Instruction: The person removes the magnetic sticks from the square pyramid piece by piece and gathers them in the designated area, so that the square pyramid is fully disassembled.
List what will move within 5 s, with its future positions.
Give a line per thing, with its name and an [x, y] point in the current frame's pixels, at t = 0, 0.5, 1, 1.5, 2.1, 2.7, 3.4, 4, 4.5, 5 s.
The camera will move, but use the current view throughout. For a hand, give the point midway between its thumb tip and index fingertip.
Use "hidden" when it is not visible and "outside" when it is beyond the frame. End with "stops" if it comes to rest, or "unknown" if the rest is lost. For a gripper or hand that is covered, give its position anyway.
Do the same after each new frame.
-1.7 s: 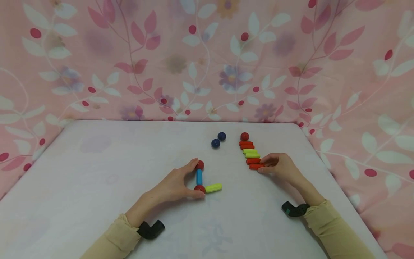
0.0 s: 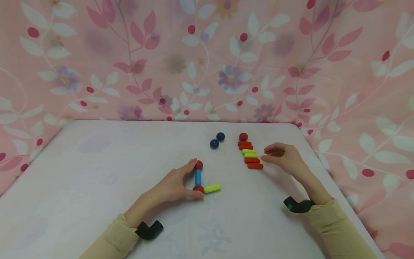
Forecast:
yellow magnetic stick: [212, 189] [212, 189] [212, 189] [212, 188] [212, 186] [213, 186] [213, 186] [232, 171] [253, 155] [269, 149]
right hand: [262, 155] [223, 158] [208, 183] [206, 190] [204, 191] [202, 192] [202, 193] [224, 175] [248, 155] [267, 148]

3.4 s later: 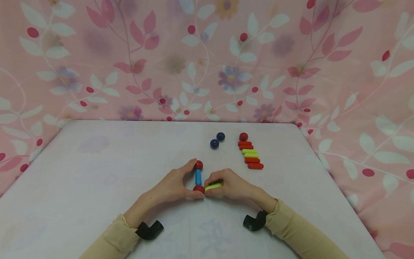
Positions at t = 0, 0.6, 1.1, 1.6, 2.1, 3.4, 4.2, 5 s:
yellow magnetic stick: [213, 186] [232, 171] [253, 155] [269, 149] [267, 152] stops
right hand: [203, 193] [224, 175] [248, 155] [267, 148] [268, 151] [267, 149] [213, 147] [198, 167]

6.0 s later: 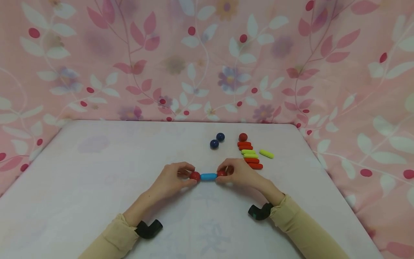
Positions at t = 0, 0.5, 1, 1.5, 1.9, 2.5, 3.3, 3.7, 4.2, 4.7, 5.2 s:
red magnetic ball: [221, 174] [221, 173] [224, 172] [224, 162] [220, 150] stops
right hand: [215, 177] [215, 177] [217, 173] [220, 163] [217, 151] [216, 152] [216, 152] [218, 151] [215, 155] [206, 177] [200, 183]

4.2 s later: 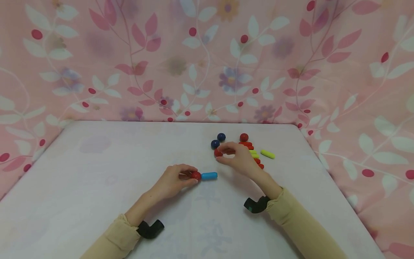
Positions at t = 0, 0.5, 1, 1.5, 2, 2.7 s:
blue magnetic stick: [209, 176] [209, 176] [207, 181] [209, 183] [222, 178] [244, 177]
right hand: [216, 155] [207, 177] [201, 184] [202, 184] [215, 180] [238, 179]

